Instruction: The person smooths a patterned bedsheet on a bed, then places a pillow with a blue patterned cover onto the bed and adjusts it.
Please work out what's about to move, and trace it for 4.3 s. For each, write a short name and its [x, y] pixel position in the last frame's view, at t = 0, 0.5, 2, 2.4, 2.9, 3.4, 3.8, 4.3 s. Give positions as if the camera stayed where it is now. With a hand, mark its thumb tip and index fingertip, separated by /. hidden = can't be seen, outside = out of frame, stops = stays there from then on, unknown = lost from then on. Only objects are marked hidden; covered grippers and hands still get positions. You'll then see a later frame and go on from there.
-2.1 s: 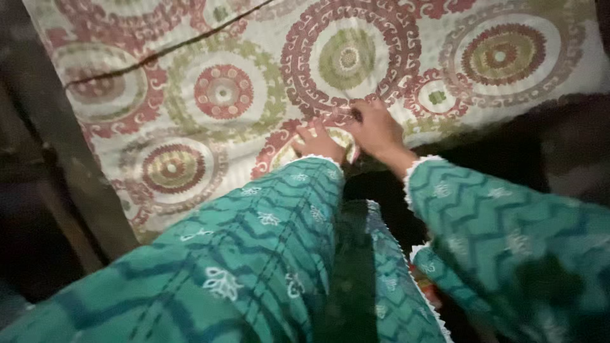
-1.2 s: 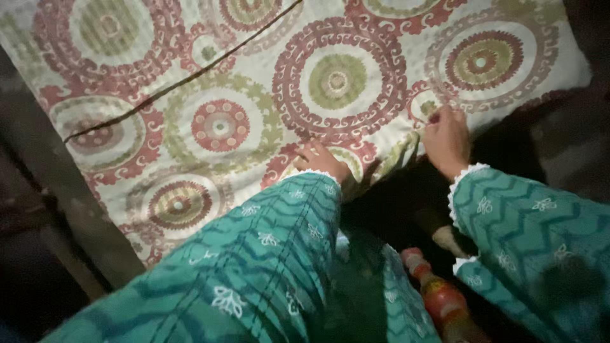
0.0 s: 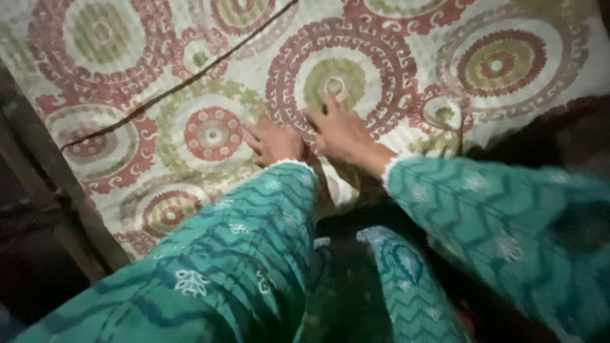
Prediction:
cream bedsheet with red and green circles: [281, 100] [273, 104] [223, 115] [235, 130] [253, 127] [247, 117] [251, 116] [264, 112]
left hand: [290, 126]/[260, 110] [352, 146]/[345, 124] [204, 222]/[179, 212] [212, 190]/[184, 184] [233, 135]/[198, 126] [236, 139]/[199, 130] [235, 139]/[198, 130] [279, 137]/[243, 130]
right hand: [324, 131]/[308, 108] [401, 107]/[411, 76] [211, 224]/[183, 204] [207, 193]/[198, 171] [293, 115]/[308, 77] [249, 139]/[240, 107] [304, 119]/[309, 81] [313, 125]/[318, 88]

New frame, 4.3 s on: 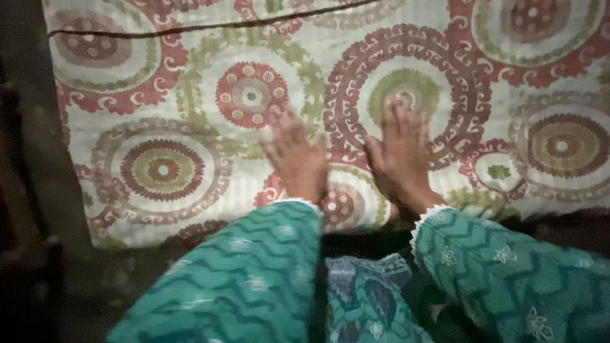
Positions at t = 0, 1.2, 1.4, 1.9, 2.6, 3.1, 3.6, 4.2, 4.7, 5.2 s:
cream bedsheet with red and green circles: [319, 100] [372, 61] [355, 52] [362, 47] [449, 76] [505, 104] [532, 109] [560, 108] [598, 103] [603, 85]
left hand: [321, 134]/[285, 109] [446, 71]/[413, 33] [442, 85]/[408, 38] [436, 109]/[415, 64] [538, 128]/[495, 117] [512, 185]/[490, 191] [536, 201]/[526, 209] outside/[553, 194] outside/[592, 202] outside
right hand: [369, 137]/[391, 100] [460, 76]/[464, 27] [461, 93]/[456, 38] [484, 65]/[483, 27] [572, 122]/[542, 113] [596, 189]/[588, 171] [596, 192]/[592, 174] outside outside outside

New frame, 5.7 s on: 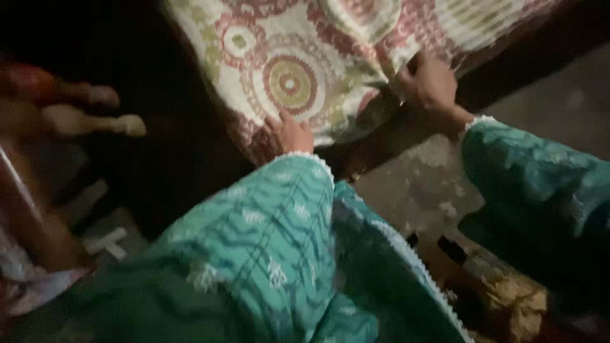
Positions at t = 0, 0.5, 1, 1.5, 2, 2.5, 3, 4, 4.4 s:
cream bedsheet with red and green circles: [319, 52] [326, 31] outside outside outside outside outside outside outside
left hand: [304, 125]/[278, 109] [333, 111]/[315, 99] [273, 11]/outside outside outside outside outside [384, 19]/outside [379, 26]/[348, 4]
right hand: [401, 68]/[412, 66] [411, 54]/[427, 55] [287, 40]/[284, 4] outside outside outside outside [409, 20]/outside [472, 4]/outside

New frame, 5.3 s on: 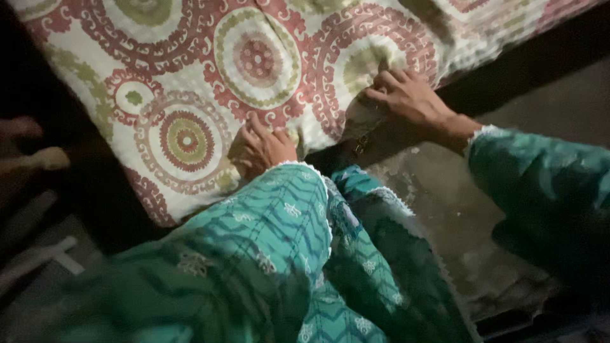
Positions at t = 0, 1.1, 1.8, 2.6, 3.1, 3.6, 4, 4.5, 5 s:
cream bedsheet with red and green circles: [248, 71] [262, 53] outside outside outside outside outside [262, 24] [140, 85]
left hand: [278, 127]/[251, 112] [367, 95]/[356, 71] outside outside outside outside outside [413, 69]/[391, 53] [297, 134]/[274, 117]
right hand: [384, 128]/[365, 91] [444, 59]/[453, 49] [361, 7]/outside outside outside outside [463, 8]/outside [440, 59]/[431, 17] [350, 92]/[363, 82]

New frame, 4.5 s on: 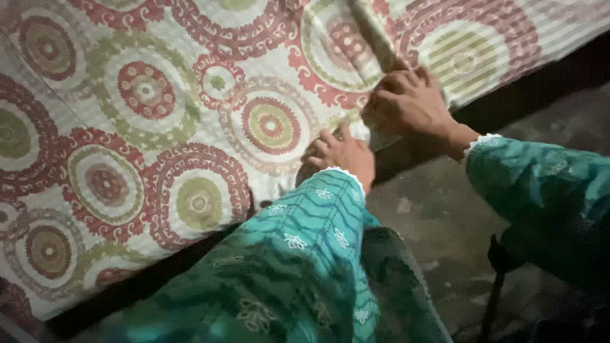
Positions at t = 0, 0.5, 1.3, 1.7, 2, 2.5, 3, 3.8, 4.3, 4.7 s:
cream bedsheet with red and green circles: [219, 110] [118, 158] [142, 153] [140, 119] [161, 102] [167, 69] [181, 40] outside [235, 24] [271, 34]
left hand: [359, 143]/[340, 126] [260, 193]/[240, 178] [278, 179]/[267, 173] [245, 131]/[223, 112] [251, 111]/[231, 88] [241, 64]/[219, 40] [266, 39]/[253, 6] [304, 22]/outside [306, 83]/[280, 61] [403, 96]/[379, 76]
right hand: [383, 134]/[372, 98] [305, 160]/[315, 151] [338, 153]/[353, 149] [262, 141]/[262, 117] [264, 109]/[265, 89] [277, 75]/[272, 49] [283, 23]/outside [331, 10]/outside [317, 89]/[309, 64] [415, 67]/[421, 39]

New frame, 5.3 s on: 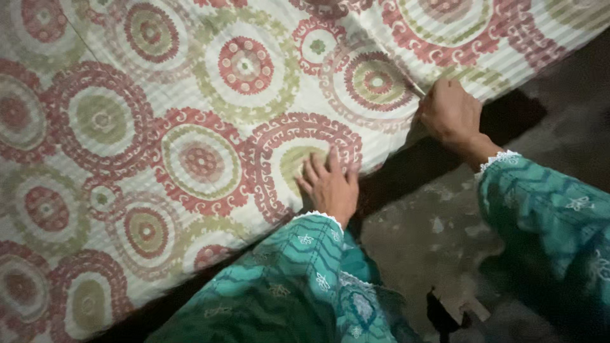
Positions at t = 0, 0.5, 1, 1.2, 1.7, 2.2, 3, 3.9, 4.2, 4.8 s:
cream bedsheet with red and green circles: [214, 114] [207, 133] [198, 149] [198, 153] [204, 139] [221, 128] [278, 30] outside outside outside
left hand: [353, 166]/[329, 145] [339, 168]/[314, 150] [363, 178]/[341, 154] [350, 171]/[335, 159] [350, 163]/[345, 152] [349, 145]/[331, 129] [372, 50]/[352, 31] outside outside outside
right hand: [421, 100]/[434, 97] [420, 121]/[449, 108] [443, 109]/[451, 109] [448, 108]/[457, 113] [468, 106]/[470, 109] [450, 92]/[481, 79] [417, 30]/[440, 10] outside outside outside

